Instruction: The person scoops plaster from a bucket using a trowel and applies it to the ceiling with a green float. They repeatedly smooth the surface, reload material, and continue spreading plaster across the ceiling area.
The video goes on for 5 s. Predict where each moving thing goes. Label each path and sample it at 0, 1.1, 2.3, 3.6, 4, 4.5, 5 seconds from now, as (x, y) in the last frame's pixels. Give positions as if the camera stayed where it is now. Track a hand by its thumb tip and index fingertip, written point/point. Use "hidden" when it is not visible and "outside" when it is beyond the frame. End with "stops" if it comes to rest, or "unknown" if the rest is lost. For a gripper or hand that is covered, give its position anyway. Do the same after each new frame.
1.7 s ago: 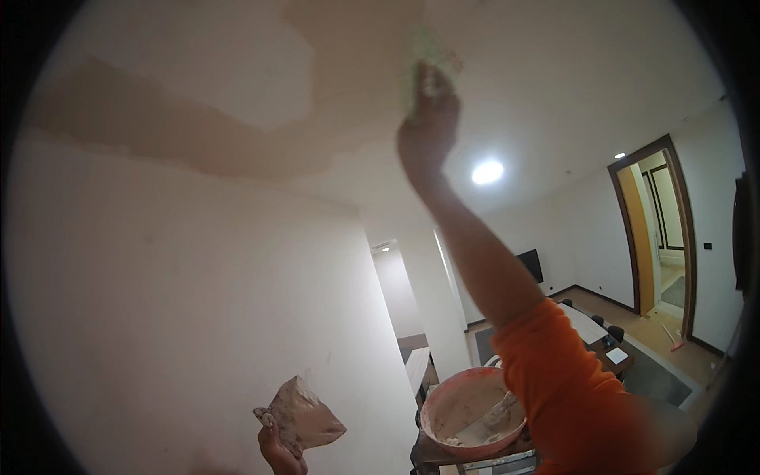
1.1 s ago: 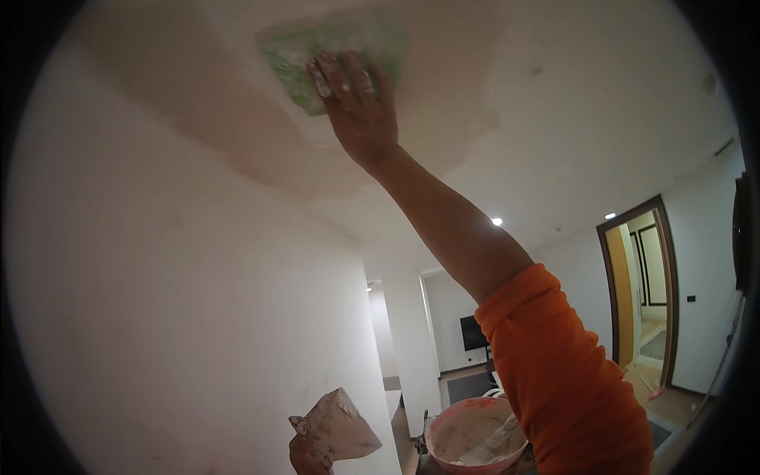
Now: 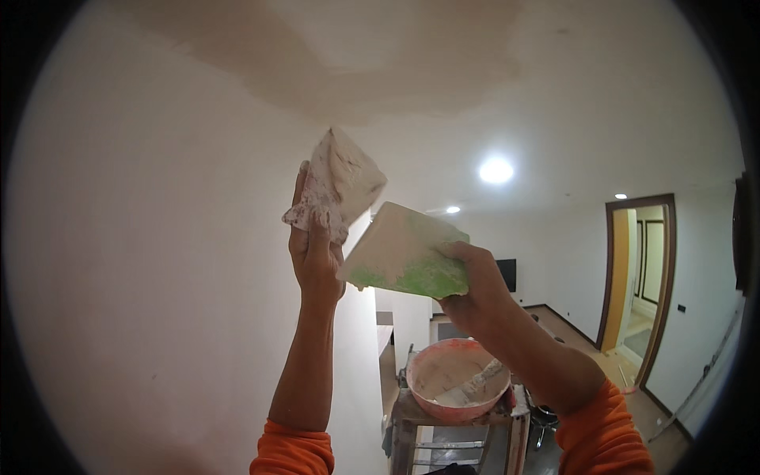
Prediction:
green plastic plaster spreader: (406, 252) (455, 4) outside outside outside (485, 8) (475, 30)
plaster-caked pink scraper: (338, 185) (376, 279) (408, 272) (413, 291) (400, 298) (409, 295) (401, 297)
left hand: (319, 213)/(312, 181) (365, 304)/(365, 271) (399, 296)/(401, 294) (403, 312)/(399, 305) (392, 319)/(385, 311) (400, 315)/(392, 307) (394, 318)/(388, 311)
right hand: (445, 250)/(432, 238) (443, 39)/(469, 6) outside (527, 1)/outside (506, 16)/outside outside (486, 44)/(467, 19)

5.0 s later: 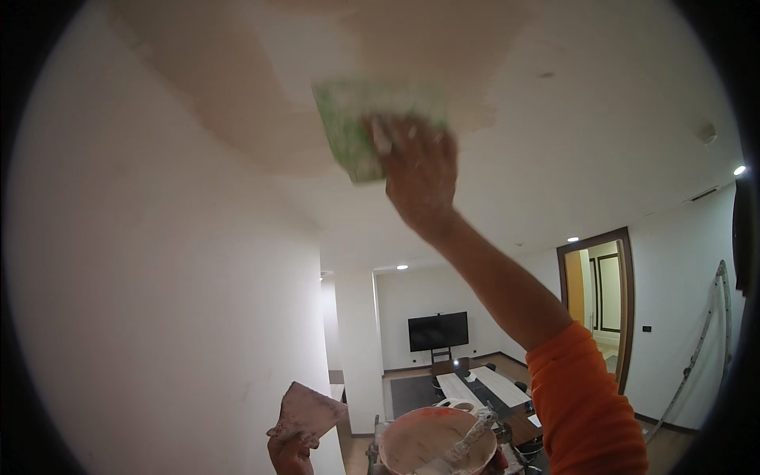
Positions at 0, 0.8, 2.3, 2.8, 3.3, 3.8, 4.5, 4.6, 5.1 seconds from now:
green plastic plaster spreader: (378, 126) (365, 70) (525, 43) (440, 153) (454, 68) (562, 27) (502, 17) (486, 51) (428, 168)
plaster-caked pink scraper: (308, 414) (323, 415) (309, 422) (308, 422) (312, 424) (304, 427) (301, 430) (305, 429) (298, 436)
left hand: (301, 434)/(294, 428) (314, 435)/(312, 427) (296, 438)/(297, 435) (298, 440)/(295, 430) (298, 442)/(294, 431) (293, 445)/(288, 435) (295, 448)/(284, 438) (297, 448)/(287, 437) (296, 454)/(289, 443)
right hand: (393, 142)/(366, 113) (366, 100)/(356, 74) (535, 56)/(519, 14) (457, 169)/(441, 148) (461, 109)/(447, 74) (568, 30)/outside (516, 29)/outside outside (443, 179)/(430, 161)

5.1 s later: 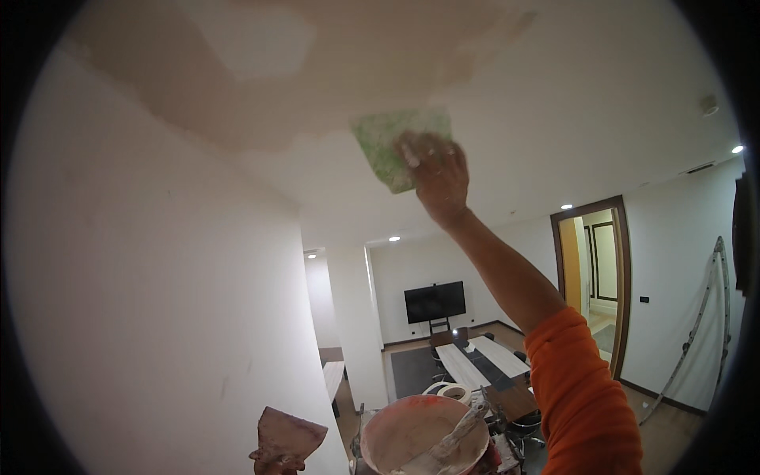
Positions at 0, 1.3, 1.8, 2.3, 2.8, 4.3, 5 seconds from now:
green plastic plaster spreader: (401, 145) hidden (423, 148) (403, 143) (440, 90) (465, 33) (511, 43)
plaster-caked pink scraper: (287, 439) (280, 447) (274, 449) (270, 447) (280, 451) (277, 448) (291, 442)
left hand: (287, 458)/(280, 447) (278, 465)/(275, 455) (272, 468)/(269, 461) (269, 469)/(266, 460) (278, 472)/(277, 465) (274, 474)/(268, 467) (285, 474)/(279, 464)
right hand: (420, 156)/(404, 137) (526, 21)/outside (439, 162)/(422, 140) (430, 157)/(412, 128) (453, 120)/(436, 90) (471, 83)/(472, 38) (529, 85)/(513, 35)

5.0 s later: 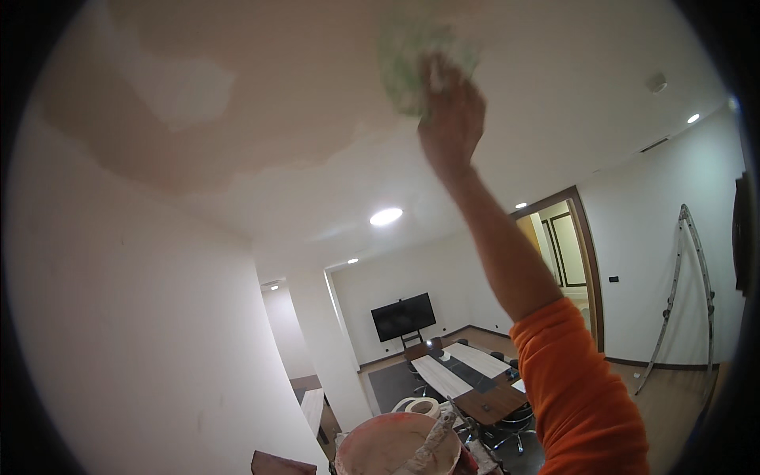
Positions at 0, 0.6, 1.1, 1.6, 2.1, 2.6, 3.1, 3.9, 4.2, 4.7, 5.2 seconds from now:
green plastic plaster spreader: (424, 67) (474, 53) (386, 122) (328, 145) (359, 128) (422, 121) (340, 270) (342, 407) (360, 377) (372, 376) (365, 374)
plaster-caked pink scraper: (281, 465) (267, 469) outside outside outside outside (282, 459) (294, 435) (293, 424) (347, 433) (279, 394)
left hand: outside outside outside outside outside outside outside/(279, 473) (291, 448)/(292, 429) (280, 452)/(282, 429) (320, 440)/(331, 419) (285, 413)/(277, 397)
right hand: (444, 102)/(425, 59) (479, 78)/(474, 35) (404, 155)/(387, 121) (313, 190)/(335, 154) (370, 164)/(361, 130) (394, 152)/(416, 127) (346, 317)/(345, 293) (352, 413)/(321, 394) (377, 380)/(362, 364) (394, 374)/(376, 363) (407, 389)/(393, 390)

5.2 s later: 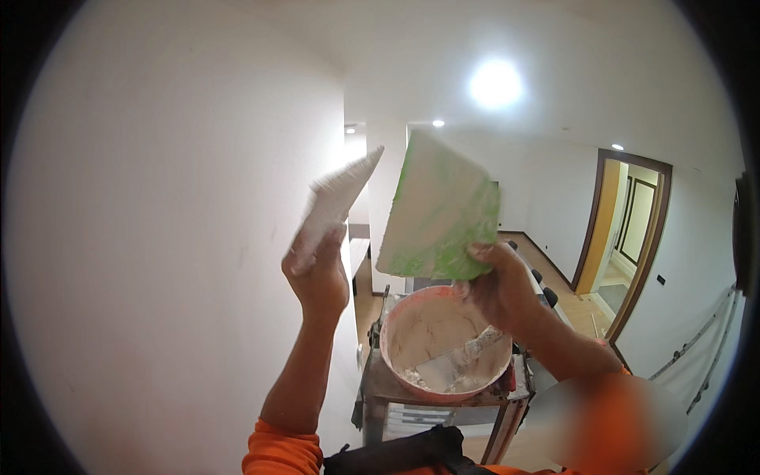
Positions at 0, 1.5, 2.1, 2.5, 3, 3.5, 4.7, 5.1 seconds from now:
green plastic plaster spreader: (439, 211) (443, 238) outside outside outside (533, 29) (397, 16) (463, 24)
plaster-caked pink scraper: (332, 204) (351, 259) (194, 387) (162, 370) hidden hidden hidden hidden
left hand: (332, 229)/(329, 208) (322, 255)/(333, 244) (190, 436)/(191, 433) (159, 426)/(156, 429) (191, 445)/(181, 441) (193, 450)/(179, 446) (176, 444)/(167, 439) (195, 456)/(182, 451)
right hand: (480, 247)/(462, 244) (474, 249)/(458, 239) (458, 3)/outside (475, 8)/outside (602, 5)/outside (512, 51)/(531, 29) (411, 43)/(427, 13) (459, 43)/(480, 25)

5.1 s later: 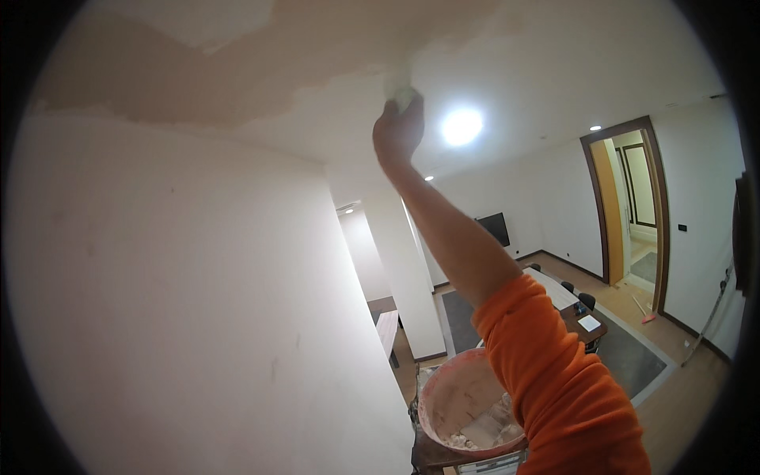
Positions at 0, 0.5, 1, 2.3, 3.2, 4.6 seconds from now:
green plastic plaster spreader: (401, 85) (392, 45) (444, 39) (481, 60) (325, 79) (518, 338)
plaster-caked pink scraper: hidden hidden hidden hidden outside (373, 368)
left hand: outside outside outside outside outside (352, 389)/(352, 377)
right hand: (405, 105)/(417, 80) (423, 81)/(402, 42) (455, 72)/(441, 31) (451, 86)/(466, 72) (312, 124)/(334, 88) (545, 314)/(535, 300)

